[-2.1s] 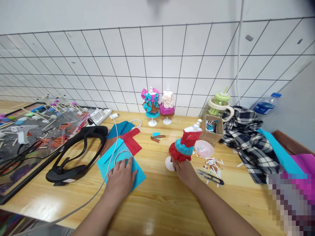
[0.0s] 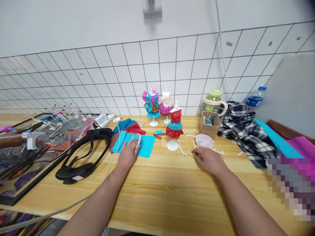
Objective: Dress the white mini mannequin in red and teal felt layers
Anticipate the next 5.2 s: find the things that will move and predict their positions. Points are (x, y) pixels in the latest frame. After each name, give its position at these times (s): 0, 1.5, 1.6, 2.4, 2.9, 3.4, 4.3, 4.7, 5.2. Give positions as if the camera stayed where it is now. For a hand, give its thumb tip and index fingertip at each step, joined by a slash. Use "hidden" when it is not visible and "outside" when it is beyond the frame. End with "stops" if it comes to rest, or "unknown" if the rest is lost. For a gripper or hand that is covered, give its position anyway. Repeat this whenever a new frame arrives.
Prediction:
white mini mannequin in red and teal dress: (175, 126) (175, 126) (175, 126) (175, 126) (175, 126) (175, 126) (172, 120) stops
large teal felt sheet: (135, 144) (137, 142) (137, 142) (144, 154) (150, 167) (154, 163) (148, 162) (150, 165) (171, 165)
black thread snips: hidden (207, 154) (206, 153) (173, 176) (173, 179) (184, 170) (178, 172) (176, 173) (203, 149)
left hand: (140, 146)/(140, 140) (135, 142)/(126, 132) (136, 144)/(125, 134) (151, 168)/(152, 148) (137, 149)/(134, 143) (130, 146)/(126, 140) (157, 165)/(161, 157) (159, 164)/(164, 161) (158, 176)/(169, 175)
right hand: (196, 156)/(193, 153) (209, 157)/(209, 159) (208, 157)/(208, 158) (176, 178)/(164, 167) (176, 181)/(171, 182) (188, 172)/(181, 172) (179, 147)/(172, 141) (182, 176)/(168, 166) (192, 151)/(192, 152)

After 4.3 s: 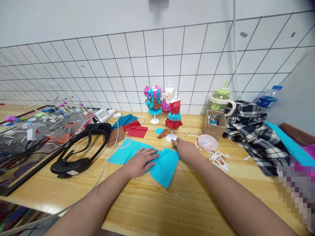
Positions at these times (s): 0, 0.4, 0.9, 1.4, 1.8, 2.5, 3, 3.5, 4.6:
large teal felt sheet: (146, 161) (148, 165) (170, 167) (166, 173) (165, 186) (171, 171) (172, 164) (181, 208) (172, 188)
black thread snips: (177, 175) (174, 176) (205, 151) (202, 156) (191, 163) (196, 158) (201, 155) (199, 177) hidden
left hand: (155, 165)/(160, 156) (157, 164)/(163, 161) (155, 178)/(167, 177) (167, 159)/(173, 158) (158, 144)/(174, 156) (164, 150)/(166, 149) (165, 151)/(168, 147) (152, 150)/(165, 148) (169, 185)/(165, 186)
right hand: (180, 147)/(172, 140) (181, 178)/(167, 166) (194, 152)/(194, 153) (190, 154)/(193, 158) (190, 164)/(183, 162) (182, 159)/(185, 160) (187, 155)/(192, 158) (193, 193)/(192, 188) (192, 163)/(183, 160)

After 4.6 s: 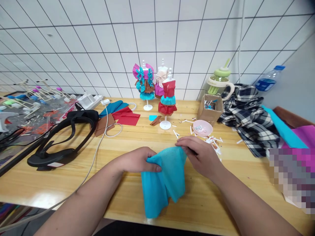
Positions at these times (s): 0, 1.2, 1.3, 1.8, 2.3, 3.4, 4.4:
large teal felt sheet: (164, 176) (163, 161) (162, 161) (162, 157) stops
black thread snips: hidden (191, 146) (190, 147) (194, 150) (191, 153) (189, 154) (187, 155)
left hand: (161, 172)/(157, 174) (156, 148)/(161, 144) (157, 148)/(161, 142) (157, 152)/(160, 141) (158, 155)/(162, 143) (159, 157)/(163, 145) (160, 158)/(163, 145)
right hand: (185, 149)/(176, 147) (177, 149)/(182, 151) (178, 149)/(180, 148) (193, 142)/(197, 159) (190, 142)/(197, 162) (188, 144)/(196, 162) (187, 146)/(195, 164)

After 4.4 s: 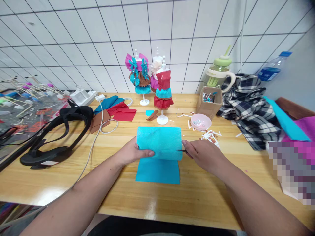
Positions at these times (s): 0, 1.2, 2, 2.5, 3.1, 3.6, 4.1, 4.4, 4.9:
left hand: (155, 155)/(158, 140) (156, 157)/(161, 142) (159, 155)/(162, 142) (159, 155)/(161, 141) (159, 155)/(161, 140) (159, 156)/(161, 142) (160, 156)/(161, 142) stops

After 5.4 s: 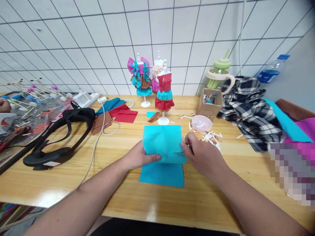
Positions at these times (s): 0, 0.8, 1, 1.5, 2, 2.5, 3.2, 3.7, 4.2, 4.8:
left hand: (162, 159)/(163, 144) (163, 159)/(165, 143) (163, 159)/(165, 143) (165, 154)/(167, 144) (165, 154)/(166, 142) (166, 155)/(166, 142) (167, 157)/(167, 143) (168, 159)/(168, 144) stops
right hand: (183, 143)/(187, 145) (183, 145)/(186, 150) (183, 145)/(186, 150) (182, 145)/(184, 151) (182, 145)/(184, 150) (181, 145)/(184, 150) stops

